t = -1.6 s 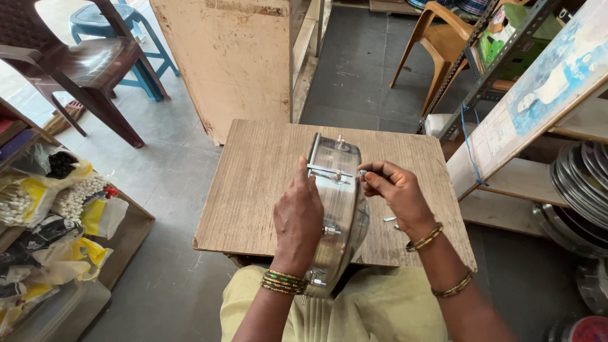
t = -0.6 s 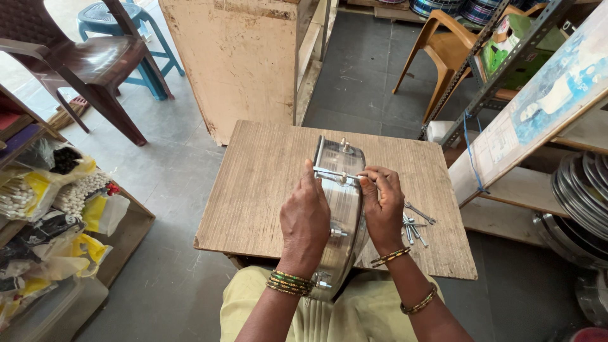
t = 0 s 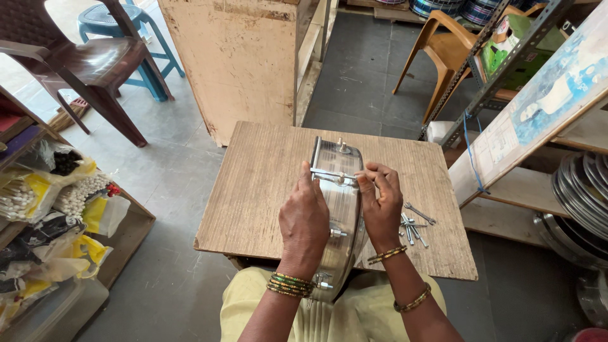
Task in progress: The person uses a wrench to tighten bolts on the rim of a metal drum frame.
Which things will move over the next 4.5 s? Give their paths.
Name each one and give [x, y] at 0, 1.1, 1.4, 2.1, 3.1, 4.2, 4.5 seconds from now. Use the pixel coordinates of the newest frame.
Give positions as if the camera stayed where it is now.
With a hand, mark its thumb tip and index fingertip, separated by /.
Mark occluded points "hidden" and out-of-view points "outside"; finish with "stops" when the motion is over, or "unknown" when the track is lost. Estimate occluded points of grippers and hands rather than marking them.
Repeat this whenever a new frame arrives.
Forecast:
steel hook bolt with nut: [334, 174] [328, 175] [325, 174] [325, 177] [329, 180] [327, 184] [324, 182]
left hand: [317, 183]/[302, 162] [313, 186]/[296, 166] [309, 188]/[292, 167] [310, 187]/[297, 168] [313, 189]/[303, 172] stops
right hand: [360, 176]/[359, 175] [351, 174]/[353, 175] [348, 175]/[349, 175] [347, 179]/[349, 177] [355, 179]/[376, 151] [352, 173]/[353, 159] [345, 181]/[344, 179]

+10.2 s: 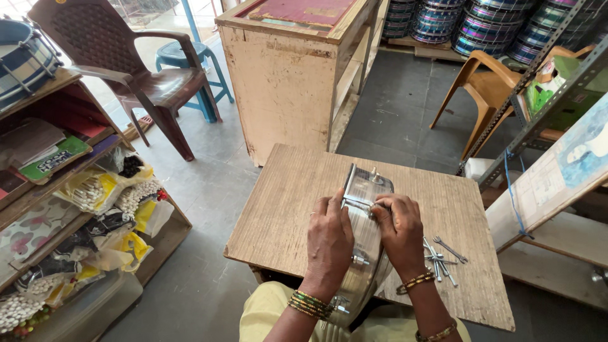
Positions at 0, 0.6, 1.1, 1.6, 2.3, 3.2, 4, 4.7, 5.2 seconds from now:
metal drum frame: [363, 243] [361, 243] [362, 244] [362, 243] [346, 261] [348, 267] [361, 237] [359, 237] [365, 236]
steel hook bolt with nut: [358, 201] [357, 199] [357, 201] [357, 199] [347, 238] [345, 269] [345, 269] [351, 260] [356, 261]
left hand: [345, 210]/[340, 189] [343, 208]/[337, 188] [346, 207]/[335, 191] [345, 207]/[334, 191] [336, 202]/[324, 191] [330, 234]/[327, 210] [337, 212]/[330, 185] [340, 216]/[334, 188] [343, 215]/[337, 186]
right hand: [373, 207]/[378, 205] [372, 205]/[377, 203] [374, 210]/[378, 204] [373, 209]/[378, 200] [359, 242]/[360, 231] [364, 286]/[351, 290] [386, 248]/[381, 247] [357, 266]/[364, 256] [390, 273]/[397, 256]

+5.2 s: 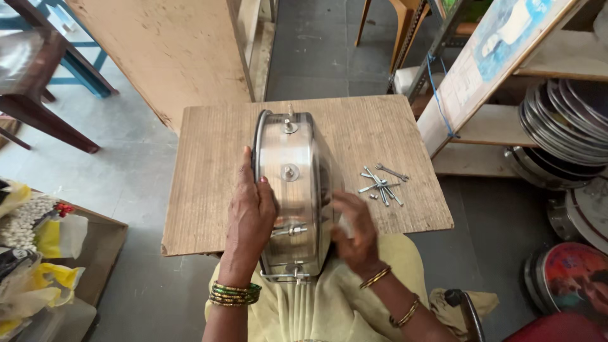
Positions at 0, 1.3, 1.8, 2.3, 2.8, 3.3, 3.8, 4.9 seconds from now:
steel hook bolt with nut: hidden hidden [377, 190] [373, 166] [302, 168] [287, 167] [295, 168] [279, 168]
right hand: [331, 224]/[334, 204] [363, 208]/[360, 200] [378, 188]/[372, 195] [382, 174]/[377, 166] [306, 153]/[307, 163] [288, 141]/[283, 150] [309, 168]/[306, 160] [308, 172]/[308, 159]

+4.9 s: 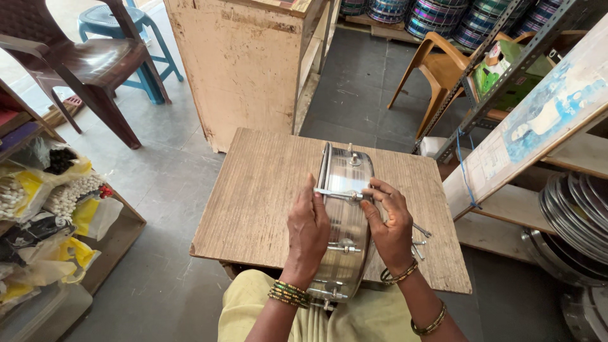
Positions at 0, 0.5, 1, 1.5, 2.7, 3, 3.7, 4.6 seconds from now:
steel hook bolt with nut: [339, 194] [340, 194] [342, 193] [342, 194] [358, 197] [358, 194] [362, 193] [365, 194]
left hand: [317, 194]/[309, 172] [329, 198]/[314, 187] [326, 198]/[317, 185] [324, 198]/[317, 183] [333, 203]/[327, 188] [334, 203]/[328, 186] stops
right hand: [363, 203]/[365, 191] [359, 203]/[362, 192] [361, 196]/[368, 178] [370, 174]/[378, 160] [376, 188]/[380, 171] [364, 198]/[364, 196] [367, 203]/[370, 195] [371, 203]/[375, 192]

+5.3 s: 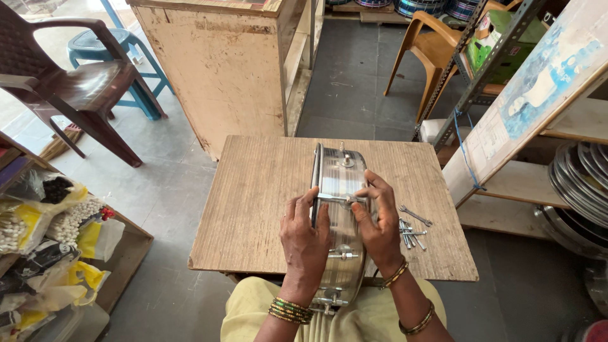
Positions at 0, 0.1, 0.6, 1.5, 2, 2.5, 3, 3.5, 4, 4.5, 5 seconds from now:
steel hook bolt with nut: [341, 255] [341, 255] [341, 255] [333, 251] [325, 250] stops
steel hook bolt with nut: [338, 198] [337, 197] [323, 204] stops
left hand: [324, 207]/[315, 188] [324, 207]/[315, 189] [310, 205]/[298, 183] [311, 252]/[308, 244] [312, 252]/[301, 243] stops
right hand: [355, 201]/[357, 196] [353, 199]/[355, 195] [350, 196]/[354, 192] [350, 257]/[358, 249] [341, 257]/[347, 247] [340, 255]/[346, 246] stops

